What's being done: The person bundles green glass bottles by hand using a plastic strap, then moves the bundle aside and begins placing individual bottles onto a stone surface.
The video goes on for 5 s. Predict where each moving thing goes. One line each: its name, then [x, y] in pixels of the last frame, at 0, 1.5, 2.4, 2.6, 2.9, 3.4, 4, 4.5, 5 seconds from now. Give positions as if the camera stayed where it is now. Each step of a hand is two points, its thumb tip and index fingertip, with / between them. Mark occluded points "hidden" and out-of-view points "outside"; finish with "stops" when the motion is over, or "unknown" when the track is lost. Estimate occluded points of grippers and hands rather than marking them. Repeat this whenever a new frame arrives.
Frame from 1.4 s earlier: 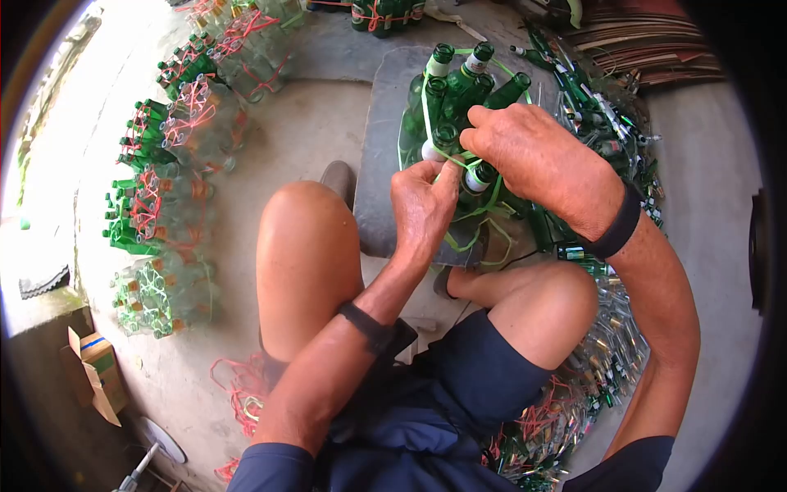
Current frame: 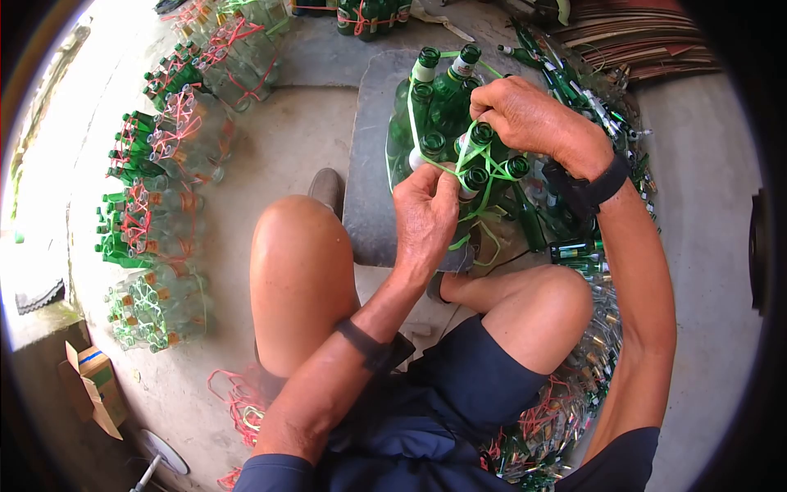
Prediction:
bundle of green glass bottles: [455, 133] [458, 135] [469, 129] [472, 127] [471, 130] [472, 134] [463, 135] [466, 135] [460, 133]
light green plastic strap: [457, 167] [438, 158] [455, 155] [448, 153] [440, 151] [437, 152] [441, 153] [447, 152] [427, 148]
left hand: [452, 168]/[462, 183] [415, 163]/[415, 166] [440, 131]/[430, 134] [440, 115]/[436, 115] [430, 116]/[425, 113] [414, 127]/[409, 122] [413, 131]/[410, 144] [410, 134]/[411, 145] [404, 141]/[408, 142]
right hand: [483, 110]/[481, 107] [460, 163]/[482, 136] [462, 163]/[479, 132] [462, 163]/[478, 133] [463, 163]/[479, 132] [473, 161]/[484, 146] [470, 189]/[495, 174] [482, 171]/[498, 165] [469, 133]/[453, 127]

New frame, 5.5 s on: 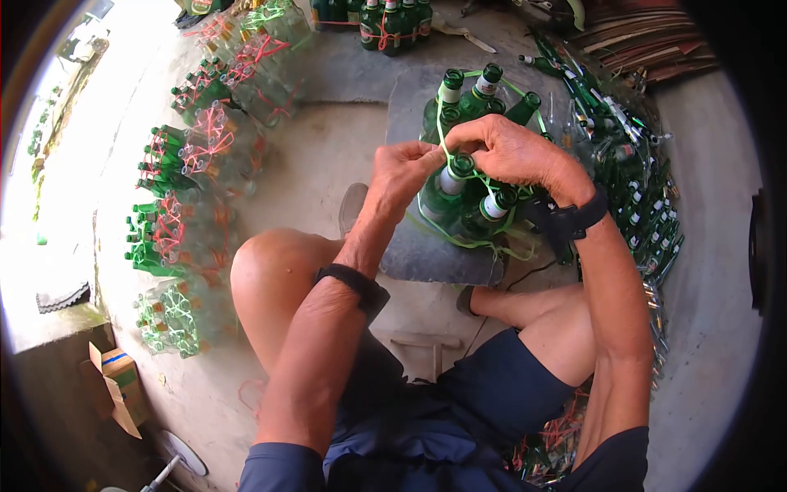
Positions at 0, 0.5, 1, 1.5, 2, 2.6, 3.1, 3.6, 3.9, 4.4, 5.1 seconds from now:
bundle of green glass bottles: [475, 153] [474, 150] [475, 152] [478, 154] [481, 155] [481, 155] [481, 153] [484, 151] [490, 149] stops
light green plastic strap: [450, 157] [452, 156] [468, 150] [482, 155] [485, 151] [482, 151] [480, 152] [473, 152] stops
left hand: [446, 153]/[442, 162] [447, 150]/[439, 163] [452, 146]/[449, 157] [458, 147]/[460, 158] [457, 147]/[459, 162] [455, 151]/[456, 164] [446, 154]/[448, 155] [441, 145]/[436, 141] [437, 139]/[433, 106] [435, 136]/[450, 100] [437, 131]/[453, 101]
right hand: [479, 161]/[449, 158] [479, 154]/[464, 149] [497, 152]/[511, 141] [513, 158]/[533, 165] [523, 143]/[531, 149] [522, 147]/[514, 145] [522, 147]/[514, 148] [508, 189]/[524, 182] [497, 201]/[517, 197] [492, 202]/[512, 202] [490, 207]/[508, 201]

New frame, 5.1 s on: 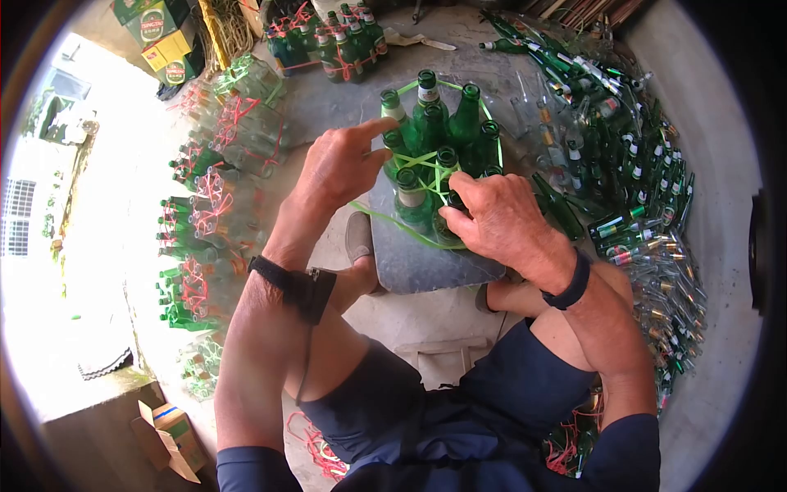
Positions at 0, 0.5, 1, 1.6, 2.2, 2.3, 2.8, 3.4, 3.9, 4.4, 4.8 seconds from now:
bundle of green glass bottles: [438, 155] [431, 161] [431, 171] [435, 176] [435, 175] [434, 175] [432, 175] [440, 174] [443, 174] [443, 175] [437, 181]
light green plastic strap: [422, 161] [430, 180] [453, 186] [451, 186] [444, 184] [443, 184] [441, 185] [435, 187] [434, 188] [430, 192] [412, 203]
left hand: [385, 154]/[393, 121] [406, 192]/[400, 161] [434, 208]/[416, 201] [430, 204]/[412, 195] [428, 176]/[416, 169] [426, 175]/[414, 174] [423, 177]/[410, 173] [411, 180]/[400, 176] [396, 188]/[389, 194] [405, 206]/[396, 196] [400, 223]/[400, 220]
right hand: [451, 210]/[467, 199] [494, 184]/[492, 165] [504, 166]/[492, 150] [473, 198]/[478, 192] [473, 197]/[474, 189] [474, 196]/[473, 190] [475, 197]/[472, 188] [474, 199]/[475, 189] [465, 198]/[470, 182] [471, 201]/[469, 185] [473, 197]/[474, 181]

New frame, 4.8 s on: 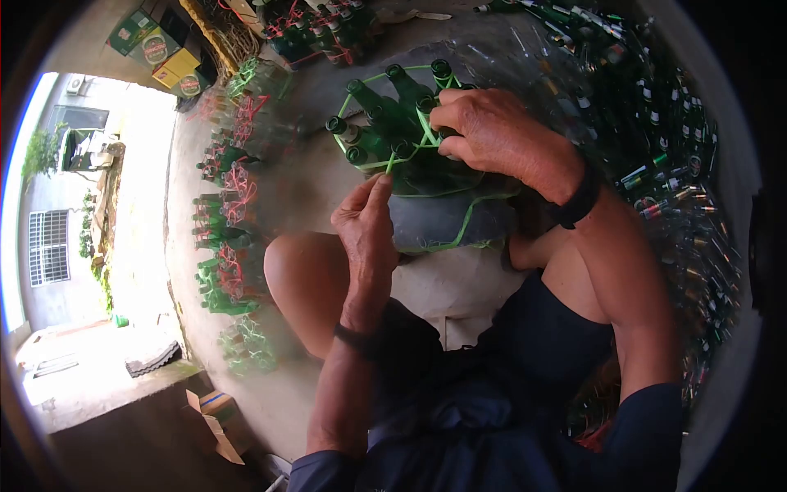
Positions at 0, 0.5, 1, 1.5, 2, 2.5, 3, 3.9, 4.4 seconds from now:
bundle of green glass bottles: [411, 133] [395, 136] [390, 136] [390, 136] [384, 139] [379, 141] [377, 138] [384, 134] [386, 134]
left hand: [385, 178]/[389, 177] [396, 175]/[398, 176] [392, 164]/[399, 169] [389, 162]/[400, 173] [385, 162]/[399, 182] [383, 161]/[400, 182] [384, 161]/[401, 172] [386, 160]/[401, 161] [381, 167]/[399, 171]
right hand: [449, 143]/[448, 128] [448, 146]/[443, 126] [399, 140]/[391, 139] [397, 144]/[386, 156] [394, 149]/[394, 150] [402, 118]/[399, 118] [389, 99]/[394, 87] [372, 92]/[369, 95] [391, 96]/[386, 107]

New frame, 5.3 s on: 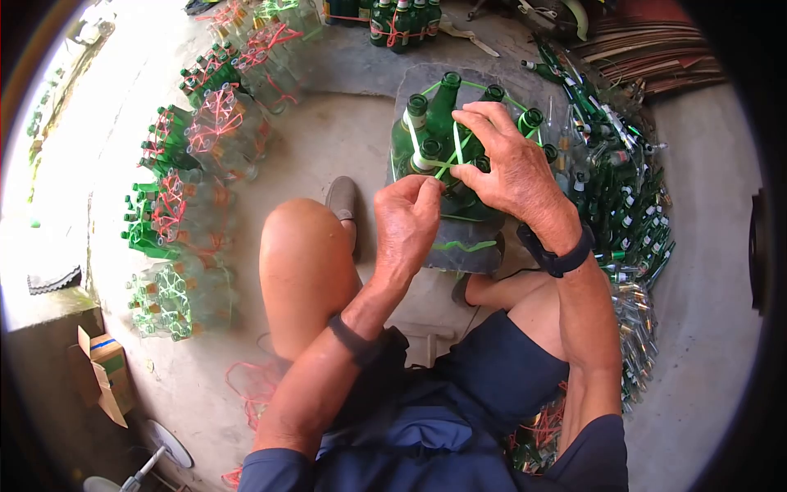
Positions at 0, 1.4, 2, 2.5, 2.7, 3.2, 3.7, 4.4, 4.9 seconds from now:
bundle of green glass bottles: [466, 148] [476, 152] [479, 149] [480, 149] [484, 150] [487, 148] [487, 148] [482, 147] [491, 146]
light green plastic strap: [450, 161] [445, 161] [448, 160] [446, 159] [452, 157] [448, 151] [441, 153] [443, 155] [476, 173]
left hand: [437, 182]/[443, 186] [424, 179]/[429, 187] [430, 177]/[432, 185] [424, 178]/[426, 182] [428, 169]/[429, 172] [431, 122]/[426, 122] [414, 133]/[411, 129] [413, 140]/[414, 146] [456, 176]/[457, 181]
right hand: [465, 171]/[461, 116] [472, 158]/[465, 116] [472, 157]/[464, 116] [468, 157]/[463, 117] [468, 157]/[464, 117] [469, 158]/[466, 122] [471, 154]/[466, 125] [483, 173]/[496, 163] [517, 175]/[517, 153]

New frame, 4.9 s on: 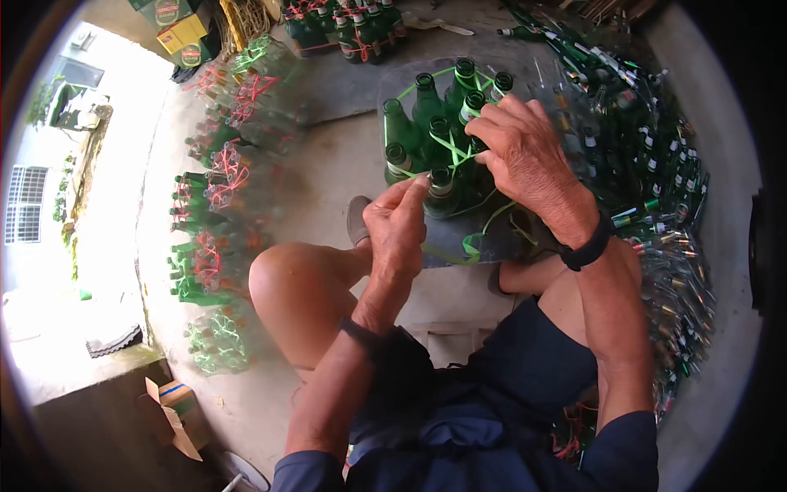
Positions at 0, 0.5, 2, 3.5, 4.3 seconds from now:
bundle of green glass bottles: [446, 138] [455, 137] [436, 145] [431, 139] [430, 139]
light green plastic strap: [445, 167] [450, 183] [436, 179] [455, 167] [449, 165]
left hand: [423, 178]/[431, 181] [442, 192]/[447, 187] [432, 183]/[437, 203] [443, 185]/[456, 192] [442, 184]/[457, 185]
right hand: [484, 157]/[475, 135] [498, 133]/[479, 120] [455, 174]/[461, 173] [477, 121]/[485, 117] [447, 107]/[453, 100]

